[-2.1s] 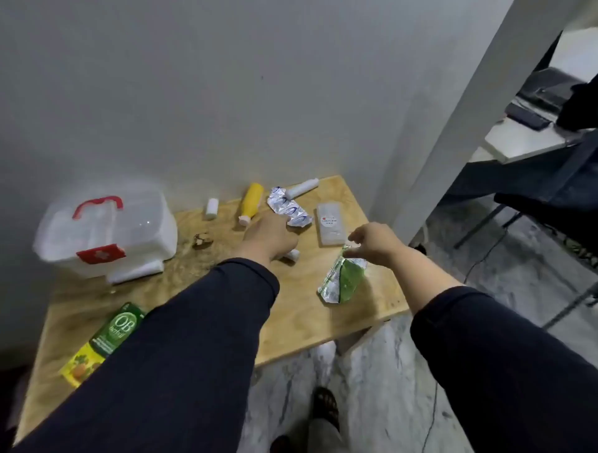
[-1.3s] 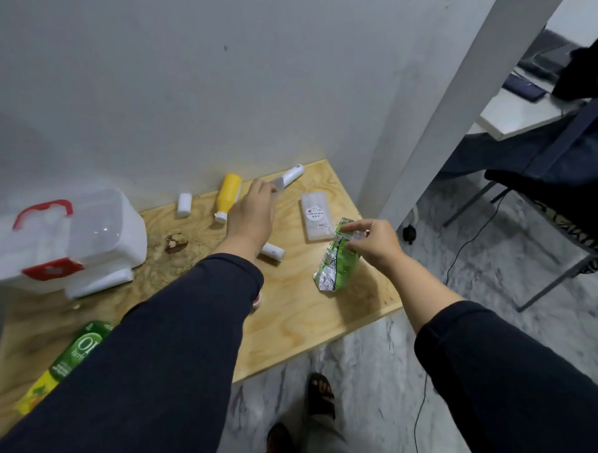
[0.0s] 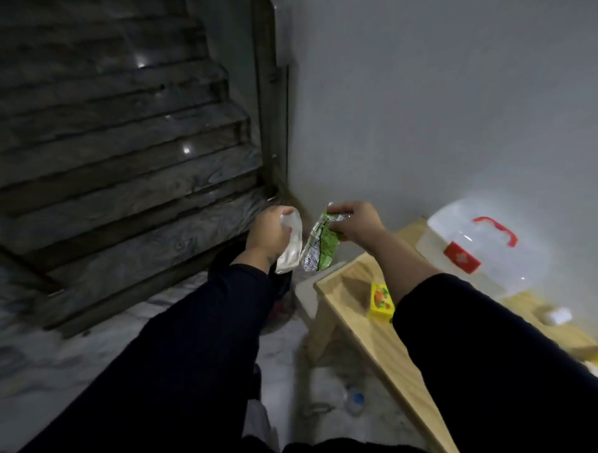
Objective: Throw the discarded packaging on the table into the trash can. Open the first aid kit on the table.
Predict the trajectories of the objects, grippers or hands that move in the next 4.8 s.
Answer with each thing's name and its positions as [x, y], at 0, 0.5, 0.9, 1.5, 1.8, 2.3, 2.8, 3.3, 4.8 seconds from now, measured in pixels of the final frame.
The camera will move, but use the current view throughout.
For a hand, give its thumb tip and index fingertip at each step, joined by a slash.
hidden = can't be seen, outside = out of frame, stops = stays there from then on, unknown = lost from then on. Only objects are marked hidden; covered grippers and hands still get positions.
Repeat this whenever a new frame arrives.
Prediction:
green foil wrapper: [322, 241] [254, 239] [250, 270] [251, 281] [251, 281] hidden hidden hidden hidden
silver foil wrapper: [291, 241] [242, 241] [241, 265] hidden hidden hidden hidden hidden hidden
left hand: [283, 229]/[290, 212] [236, 234]/[241, 224] [239, 263]/[241, 258] [239, 227]/[245, 224] [275, 196]/[284, 194] [420, 220]/[444, 211] [443, 241]/[478, 218] [444, 240]/[479, 218] [513, 178]/[531, 157]
right hand: [331, 227]/[328, 212] [263, 233]/[260, 223] [255, 265]/[253, 260] [256, 234]/[258, 226] [295, 206]/[303, 194] [449, 253]/[466, 234] [480, 279]/[492, 237] [460, 273]/[468, 253] [488, 265]/[529, 261]

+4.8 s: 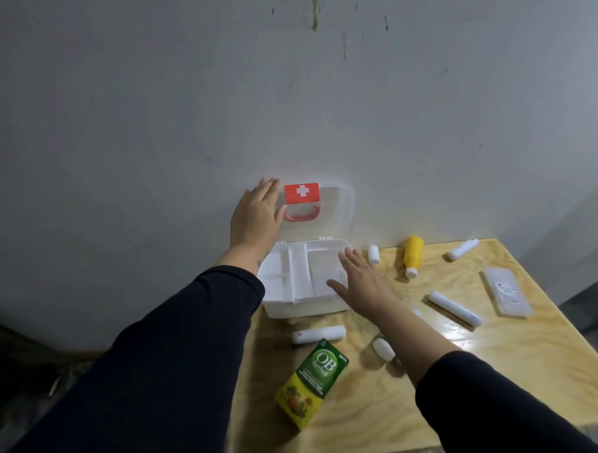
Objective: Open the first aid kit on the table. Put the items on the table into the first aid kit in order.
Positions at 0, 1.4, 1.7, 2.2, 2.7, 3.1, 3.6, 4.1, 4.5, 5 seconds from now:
green and yellow OB Herbal box: [312, 383] [344, 254] [325, 262] [314, 269] [318, 280] stops
flat translucent plastic pack: [505, 291] [505, 291] [505, 291] [505, 291] [505, 291] [505, 291] [505, 291] [510, 289] [479, 252] [364, 257]
left hand: [281, 203]/[275, 178] [299, 291]/[286, 265] [299, 290]/[285, 262] [298, 291]/[288, 264] [322, 287]/[321, 270] [439, 324]/[432, 314] [487, 306]/[476, 295] [481, 299]/[470, 292] [452, 274]/[442, 264] [330, 284]/[311, 259]
right hand: [329, 278]/[342, 247] [377, 256]/[365, 236] [342, 257]/[333, 246] [320, 280]/[313, 254] [361, 292]/[362, 271] [492, 351]/[505, 340] [517, 316]/[531, 306] [520, 307]/[529, 297] [504, 273]/[501, 249] [386, 268]/[377, 244]

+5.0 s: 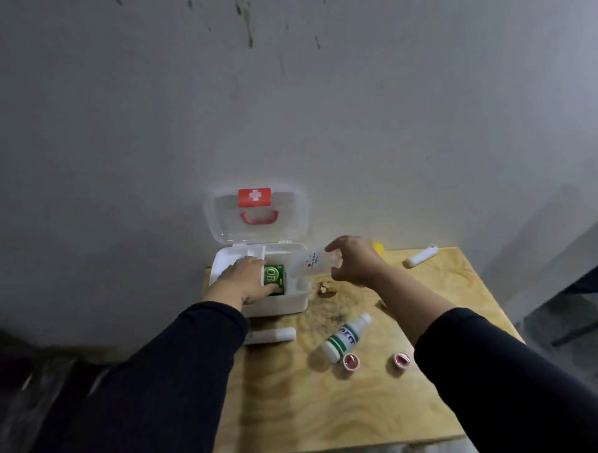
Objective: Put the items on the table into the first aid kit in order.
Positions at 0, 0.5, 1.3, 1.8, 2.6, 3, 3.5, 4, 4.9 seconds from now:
flat translucent plastic pack: [312, 261] [277, 266] [272, 271] stops
white bottle with green label: [346, 337] [346, 337] [346, 337] [342, 344] [287, 246] [286, 261] [290, 259] stops
yellow bottle with white cap: [377, 248] [377, 248] [377, 248] [377, 248] [377, 248] [377, 248] [377, 248] [374, 255] [300, 252]
left hand: [278, 285]/[265, 262] [265, 289]/[243, 260] stops
right hand: [331, 271]/[327, 248] [300, 269]/[286, 251] [351, 285]/[350, 276] [336, 321]/[363, 311] [279, 246]/[285, 217] [291, 267]/[283, 244] [338, 246]/[340, 235] [380, 270]/[381, 255] [303, 232]/[308, 225]

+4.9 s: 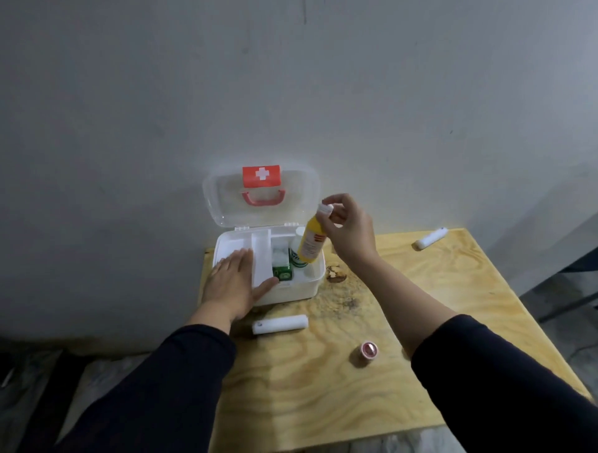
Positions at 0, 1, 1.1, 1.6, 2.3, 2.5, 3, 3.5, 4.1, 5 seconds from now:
yellow bottle with white cap: [314, 235] [307, 261] stops
long white bandage roll: [431, 238] [431, 238] [431, 238] [433, 239] [405, 257] [404, 269] [407, 257] [347, 222] [279, 260] [278, 262]
long white bandage roll: [418, 295] [418, 295] [418, 295] [418, 295] [418, 295] [421, 295] [418, 268] [347, 230] [280, 270] [281, 274]
left hand: [275, 275]/[249, 244] [331, 233]/[326, 222] [355, 240]/[348, 231] [397, 251]/[386, 248] [398, 268]/[382, 265] [400, 274]/[384, 270] [394, 264]/[381, 262] [302, 234]/[290, 217] [268, 277]/[250, 249] [269, 278]/[250, 250]
right hand: [320, 213]/[325, 205] [361, 256]/[360, 243] [387, 259]/[385, 244] [446, 247]/[426, 242] [409, 265]/[410, 260] [404, 284]/[404, 271] [405, 259]/[407, 249] [334, 207]/[339, 189] [275, 269]/[273, 245] [276, 331]/[272, 328]

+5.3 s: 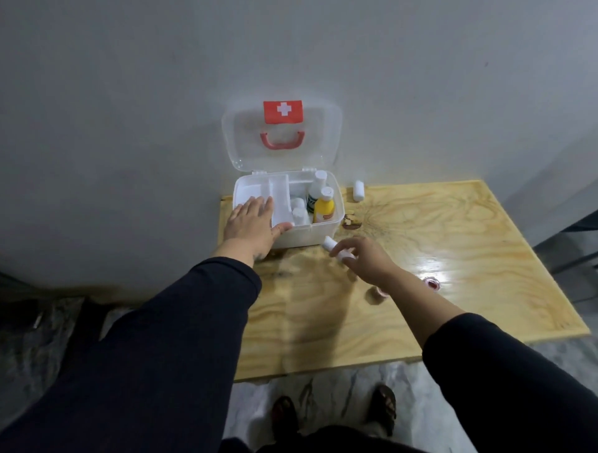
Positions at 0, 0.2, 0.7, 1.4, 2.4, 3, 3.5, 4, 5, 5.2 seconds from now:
long white bandage roll: [339, 250] [372, 231] [373, 184] [379, 169] [272, 184] [277, 197] [281, 208] stops
short white bandage roll: [359, 190] [359, 190] [359, 188] [366, 182] hidden hidden [250, 220] stops
red and white tape roll: [381, 292] [381, 292] [381, 292] [381, 292] [381, 292] [381, 292] [381, 292] [381, 292] [272, 192] [251, 184]
red and white tape roll: [431, 284] [431, 284] [431, 284] [431, 284] [431, 284] [431, 284] [431, 284] [405, 280] [279, 183] [255, 177]
left hand: [289, 221]/[269, 195] [289, 221]/[270, 194] [293, 215]/[270, 190] [289, 216]/[270, 191] [272, 228]/[241, 191] [307, 188]/[303, 190] [383, 281]/[368, 289] [368, 318]/[350, 325] [273, 240]/[245, 218] [271, 228]/[250, 189]
right hand: [343, 257]/[331, 256] [378, 232]/[363, 221] [360, 187]/[367, 181] [366, 180]/[374, 168] [273, 194]/[266, 184] [331, 189]/[328, 182] [434, 264]/[425, 252] [408, 282]/[395, 276] [267, 188]/[276, 173] [249, 183]/[254, 172]

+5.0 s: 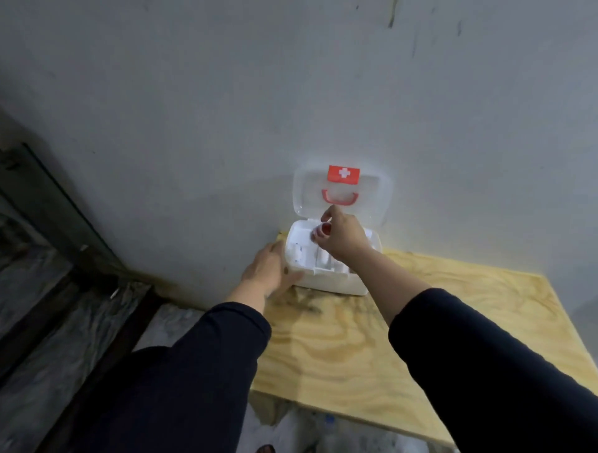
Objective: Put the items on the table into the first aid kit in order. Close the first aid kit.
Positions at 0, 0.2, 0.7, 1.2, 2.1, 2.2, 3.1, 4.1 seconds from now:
red and white tape roll: [319, 234] [304, 224] [290, 229] [290, 229] [290, 229] [290, 229] hidden hidden
red and white tape roll: [326, 228] [308, 218] [306, 224] [303, 228] [301, 225] [301, 225] [305, 226] hidden
left hand: [310, 274]/[293, 250] [311, 263]/[304, 228] [314, 268]/[301, 229] [313, 266]/[299, 228] [310, 267]/[302, 232] [310, 266]/[302, 232] [303, 197]/[294, 176] [322, 250]/[319, 214]
right hand: [316, 230]/[326, 220] [303, 223]/[310, 216] [306, 234]/[313, 230] [312, 231]/[313, 231] [314, 230]/[314, 235] [313, 229]/[312, 231] [345, 203]/[364, 186] [335, 259]/[347, 229]

